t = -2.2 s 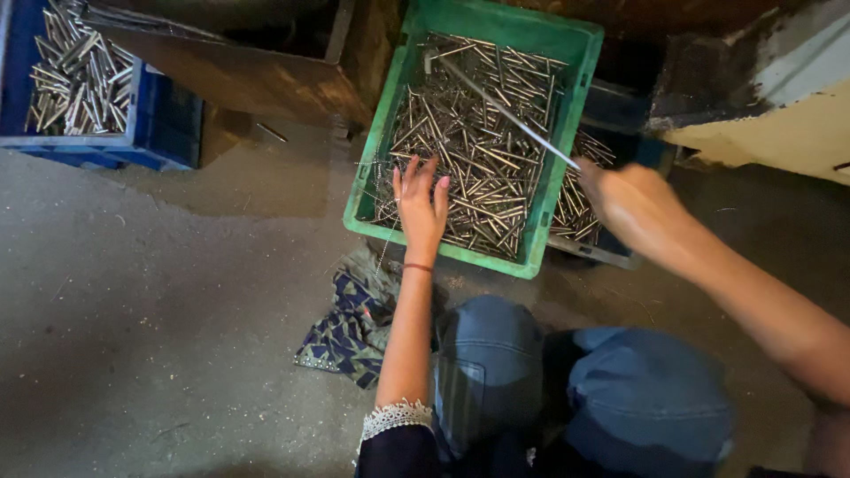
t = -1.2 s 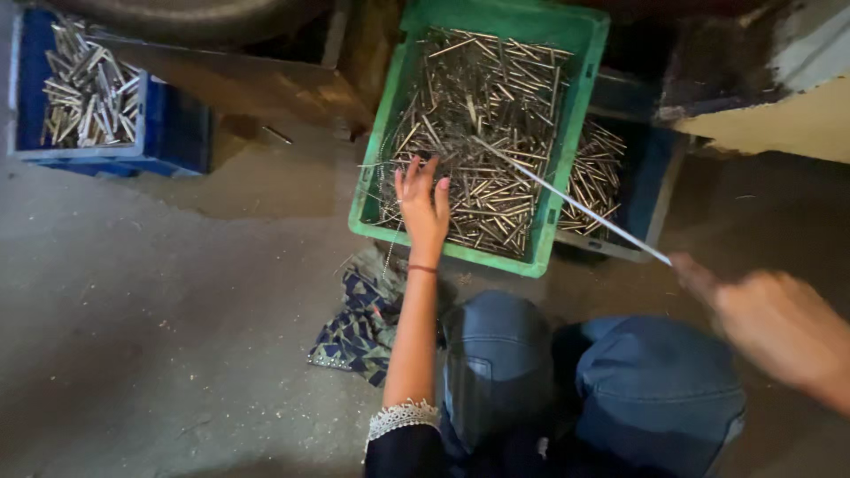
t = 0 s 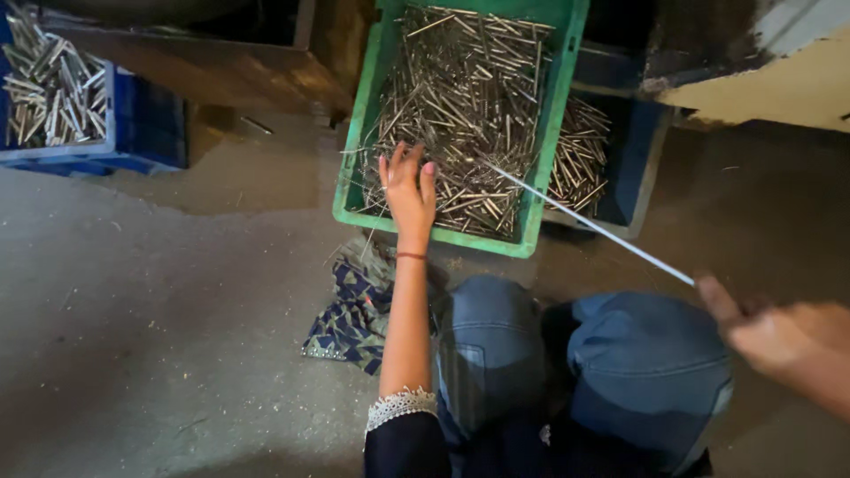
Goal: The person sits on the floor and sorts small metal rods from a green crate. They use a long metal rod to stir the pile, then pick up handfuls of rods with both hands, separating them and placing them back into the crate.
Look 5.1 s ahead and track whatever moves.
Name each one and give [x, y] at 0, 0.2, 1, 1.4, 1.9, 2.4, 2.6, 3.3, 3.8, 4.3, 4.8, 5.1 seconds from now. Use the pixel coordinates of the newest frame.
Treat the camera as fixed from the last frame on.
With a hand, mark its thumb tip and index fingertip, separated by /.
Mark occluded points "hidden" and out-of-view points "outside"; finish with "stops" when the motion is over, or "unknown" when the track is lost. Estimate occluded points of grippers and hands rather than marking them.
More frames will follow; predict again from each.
long hooked metal rod: [607, 234] [563, 172] [613, 232] [629, 206] [633, 198] [662, 175] [666, 189] [659, 180] [643, 173] [625, 185] [535, 187] [519, 174]
left hand: [430, 162]/[421, 146] [430, 162]/[423, 143] [428, 165]/[421, 146] [425, 173]/[420, 156] [441, 172]/[433, 153] [516, 223]/[492, 152] [517, 213]/[487, 168] [484, 175]/[456, 164] [472, 157]/[455, 142] [448, 148]/[439, 134] [376, 145]/[358, 139] [364, 170]/[341, 175]
right hand: [751, 325]/[704, 269] [699, 263]/[668, 217] [723, 285]/[762, 330] [723, 256]/[753, 257] [770, 216]/[745, 198] [757, 182]/[732, 170] [763, 188]/[735, 177] [770, 204]/[744, 192] [763, 210]/[736, 196] [740, 217]/[716, 202] [698, 238]/[680, 218] [663, 230]/[634, 200]

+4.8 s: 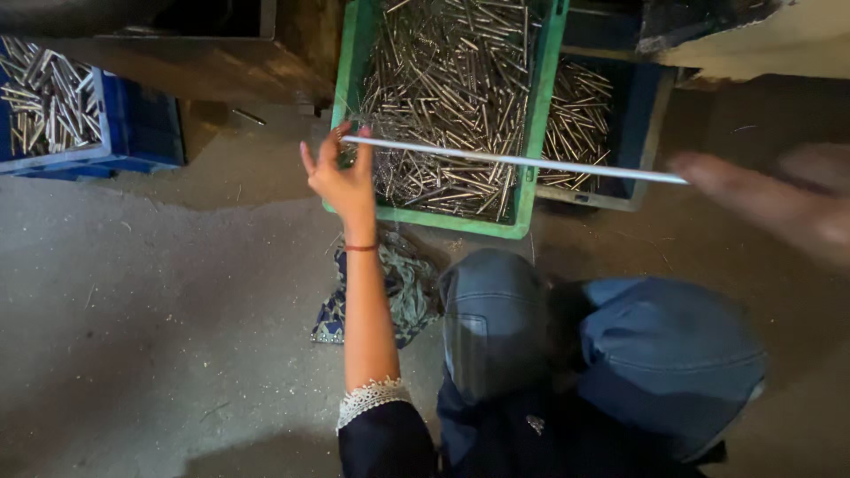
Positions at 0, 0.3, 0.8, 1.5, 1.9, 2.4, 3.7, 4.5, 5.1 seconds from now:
long hooked metal rod: [534, 162] [514, 150] [552, 156] [545, 55] [555, 112] [662, 110] [566, 170] [496, 129] [540, 58]
tangle of metal shavings: [389, 159] [392, 161] [402, 154] [383, 142] [371, 150] [368, 152] stops
left hand: [366, 129]/[348, 125] [359, 156]/[336, 162] [345, 177]/[313, 169] [449, 136]/[419, 92] [407, 148]/[373, 115] [411, 152]/[378, 113] [395, 147]/[367, 116] stops
right hand: [707, 208]/[688, 187] [667, 202]/[635, 171] [698, 212]/[678, 187] [622, 118]/[612, 83] [680, 189]/[659, 148] [753, 206]/[743, 174] [647, 218]/[634, 213] [558, 194]/[550, 190] [638, 145]/[631, 131]

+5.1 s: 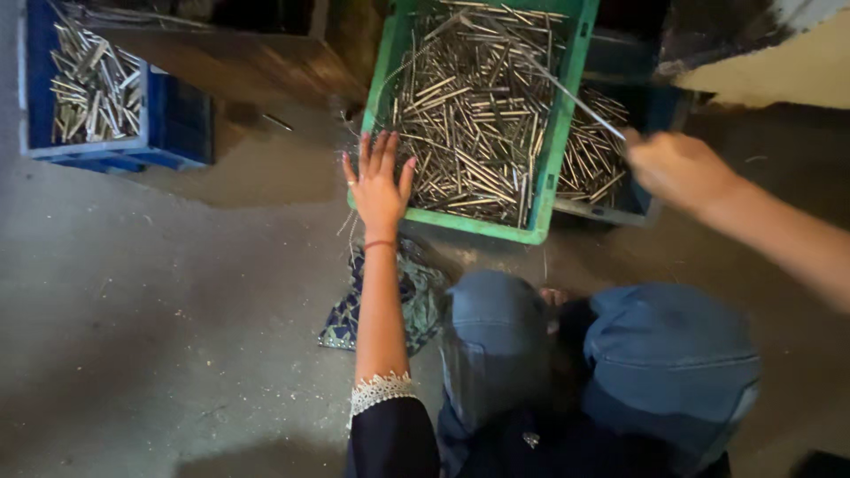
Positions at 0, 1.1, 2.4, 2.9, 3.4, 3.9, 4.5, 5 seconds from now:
long hooked metal rod: [558, 84] [553, 137] [563, 185] [564, 148] [546, 187] [553, 185] [404, 151] [367, 176]
left hand: [412, 158]/[393, 133] [416, 163]/[394, 138] [427, 168]/[390, 132] [427, 169]/[390, 132] [421, 165]/[386, 126] [376, 177]/[397, 123] [436, 141]/[449, 123] [404, 163]/[406, 144]
right hand: [651, 170]/[644, 157] [650, 200]/[656, 206] [669, 262]/[661, 236] [695, 248]/[670, 212] [641, 256]/[625, 235] [654, 254]/[644, 237] [511, 134]/[512, 125] [479, 64]/[488, 36]

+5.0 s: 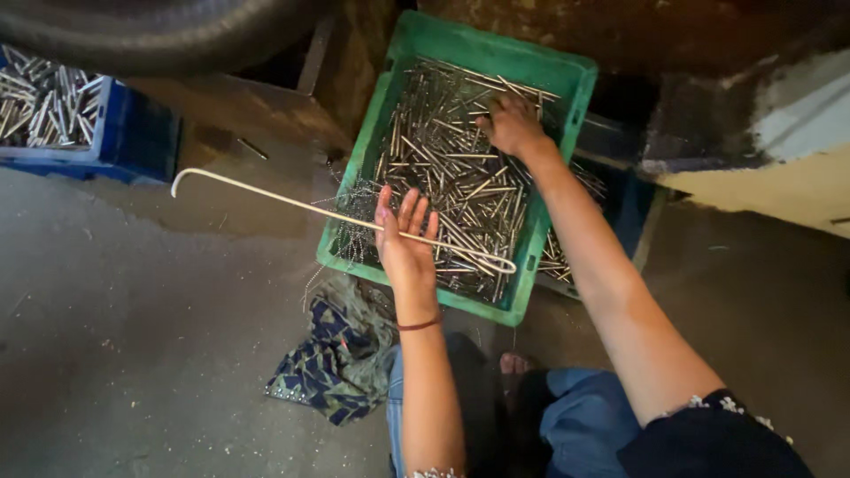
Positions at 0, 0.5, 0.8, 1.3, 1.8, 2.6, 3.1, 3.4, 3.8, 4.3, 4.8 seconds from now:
long hooked metal rod: [343, 218] [360, 220] [370, 226] [346, 245] [314, 304] [330, 315] stops
bunch of small metal rods: hidden hidden hidden hidden hidden [443, 213] [451, 211] [450, 211] [451, 215] [451, 227] [449, 229]
left hand: [383, 209]/[387, 188] [404, 207]/[409, 188] [393, 211]/[400, 192] [349, 236]/[350, 219] [293, 292]/[304, 289] [432, 177]/[453, 162] [438, 188]/[457, 185] [436, 189]/[453, 183] [436, 186]/[453, 182] [435, 195]/[440, 209] [435, 194]/[445, 208]
right hand: [468, 118]/[479, 92] [465, 154]/[491, 117] [496, 156]/[505, 153] [494, 168]/[504, 126] [504, 160]/[507, 141] [464, 174]/[467, 173] [496, 147]/[518, 131] [484, 157]/[498, 144] [485, 144]/[496, 142] [498, 144]/[488, 134] [519, 107]/[521, 96]

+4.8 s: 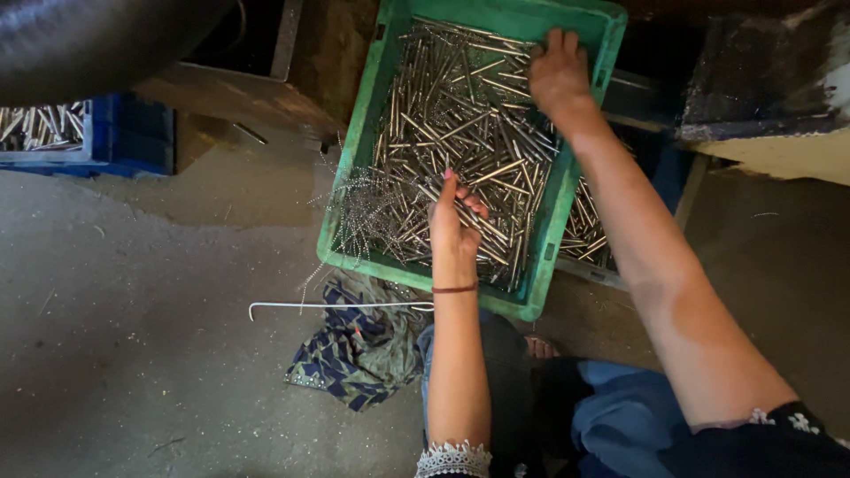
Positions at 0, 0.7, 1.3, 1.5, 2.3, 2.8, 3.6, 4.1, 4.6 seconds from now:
bunch of small metal rods: [462, 207] [473, 193] [466, 198] [468, 197] [458, 198] [462, 218] [484, 205] [480, 196] [461, 189]
left hand: [445, 170]/[457, 184] [458, 167]/[476, 154] [466, 175]/[464, 155] [461, 173]/[460, 155] [431, 175]/[435, 157] [442, 195]/[445, 178] [466, 178]/[467, 166] [452, 175]/[456, 156] [425, 180]/[433, 156]
right hand: [536, 64]/[537, 51] [482, 103]/[495, 107] [476, 101]/[496, 84] [484, 82]/[502, 81] [518, 144]/[528, 116] [427, 93]/[417, 63] [451, 122]/[467, 108] [497, 105]/[500, 110] [481, 151]/[480, 145]

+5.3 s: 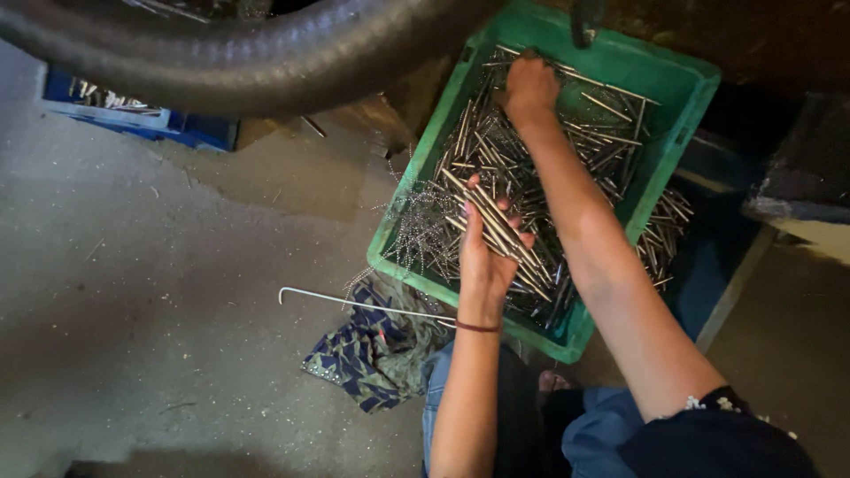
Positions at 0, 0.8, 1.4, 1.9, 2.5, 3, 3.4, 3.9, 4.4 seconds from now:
bunch of small metal rods: [494, 228] [503, 221] [500, 211] [489, 209] [425, 223] [469, 219] [464, 217] [449, 221] [462, 221]
left hand: [463, 202]/[472, 175] [477, 200]/[484, 176] [473, 193]/[477, 166] [455, 190]/[482, 179] [390, 216]/[391, 188] [430, 204]/[438, 174] [427, 204]/[436, 174] [415, 209]/[421, 178] [432, 204]/[439, 173]
right hand: [497, 95]/[524, 66] [558, 69]/[552, 70] [527, 207]/[517, 194] [576, 143]/[567, 137] [594, 107]/[595, 93] [482, 182]/[483, 165] [529, 130]/[529, 120] [550, 135]/[575, 122] [566, 139]/[571, 125]

